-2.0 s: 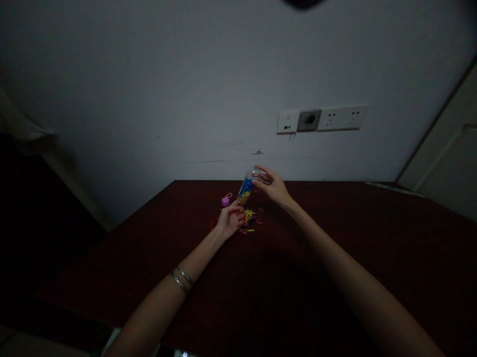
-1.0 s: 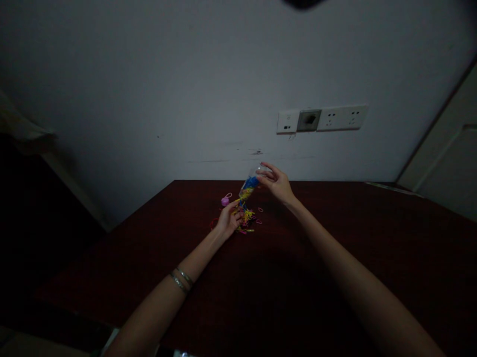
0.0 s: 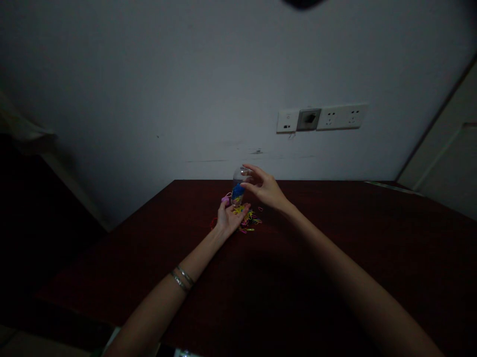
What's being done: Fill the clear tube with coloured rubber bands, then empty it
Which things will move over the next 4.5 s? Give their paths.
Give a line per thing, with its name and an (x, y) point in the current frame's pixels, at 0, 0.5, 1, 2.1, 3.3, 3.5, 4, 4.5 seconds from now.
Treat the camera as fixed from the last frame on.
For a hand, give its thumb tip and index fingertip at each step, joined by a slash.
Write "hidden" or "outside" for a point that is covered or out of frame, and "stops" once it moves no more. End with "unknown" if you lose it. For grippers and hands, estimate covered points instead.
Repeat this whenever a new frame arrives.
bunch of coloured rubber bands: (238, 199) (241, 195) (244, 191) (245, 194) (245, 190) (243, 190) (241, 194) (245, 192)
left hand: (230, 199)/(239, 199) (231, 200)/(234, 196) (235, 206)/(236, 202) (238, 216)/(243, 202) (234, 203)/(238, 200) (237, 209)/(241, 199) (239, 216)/(241, 210) (236, 212)/(240, 204)
right hand: (242, 186)/(241, 166) (246, 183)/(245, 163) (251, 180)/(253, 163) (253, 181)/(255, 168) (252, 180)/(254, 162) (251, 182)/(253, 165) (249, 187)/(247, 171) (256, 179)/(257, 163)

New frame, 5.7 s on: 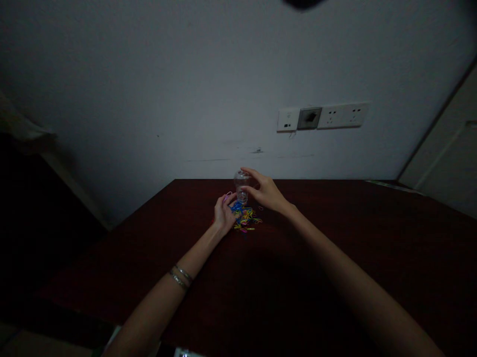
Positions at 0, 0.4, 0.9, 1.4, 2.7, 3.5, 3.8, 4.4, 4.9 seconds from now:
clear plastic tube: (241, 186) (246, 188) (249, 185) (251, 183) (252, 180) (249, 186) (246, 193) (243, 191) (240, 193)
pink cap with loop: (227, 199) (227, 199) (225, 200) (224, 200) (232, 184) (231, 180) (230, 188) (225, 186) (220, 185)
left hand: (226, 195)/(236, 194) (227, 194)/(236, 193) (230, 194)/(231, 189) (229, 200)/(231, 190) (230, 182)/(231, 183) (232, 185)/(232, 177) (236, 178)/(238, 174) (231, 178)/(231, 173) (225, 179)/(227, 171)
right hand: (244, 188)/(239, 169) (247, 187)/(246, 169) (251, 182)/(254, 167) (255, 177)/(259, 165) (256, 182)/(265, 174) (257, 182)/(260, 191) (255, 185)/(254, 205) (243, 197)/(245, 191) (247, 185)/(244, 208)

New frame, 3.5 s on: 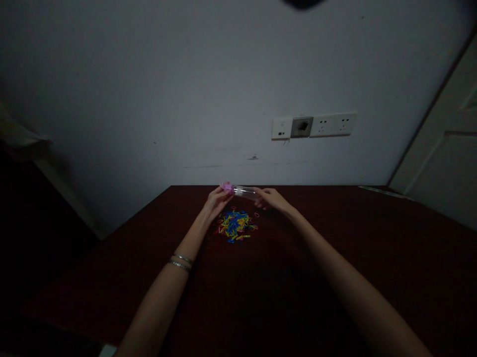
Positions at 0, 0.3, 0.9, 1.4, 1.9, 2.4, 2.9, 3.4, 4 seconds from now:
clear plastic tube: (246, 192) (243, 200) (240, 198) (237, 200) (232, 200) stops
pink cap with loop: (227, 187) (227, 195) (223, 193) (217, 192) stops
left hand: (229, 192)/(229, 184) (233, 185)/(235, 181) (228, 185)/(227, 180) (222, 186)/(224, 178) (216, 186)/(215, 184) (217, 186)/(218, 183) stops
right hand: (254, 189)/(256, 198) (251, 192)/(251, 212) (240, 204)/(241, 198) (243, 192)/(241, 215) (235, 211)/(237, 199) (242, 190)/(235, 209) (237, 195)/(234, 207) (234, 199)/(237, 196) (235, 198)/(234, 208)

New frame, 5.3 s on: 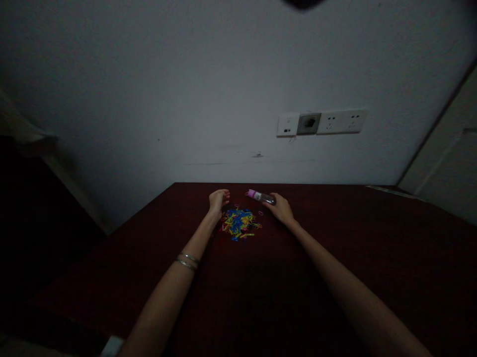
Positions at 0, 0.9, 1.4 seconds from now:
clear plastic tube: (265, 198) (256, 201) (256, 203)
pink cap with loop: (251, 193) (243, 197) (241, 198)
left hand: (225, 195)/(228, 192) (234, 199)/(237, 196) (231, 229)/(239, 215)
right hand: (265, 203)/(269, 195) (258, 202)/(263, 187) (239, 233)/(236, 211)

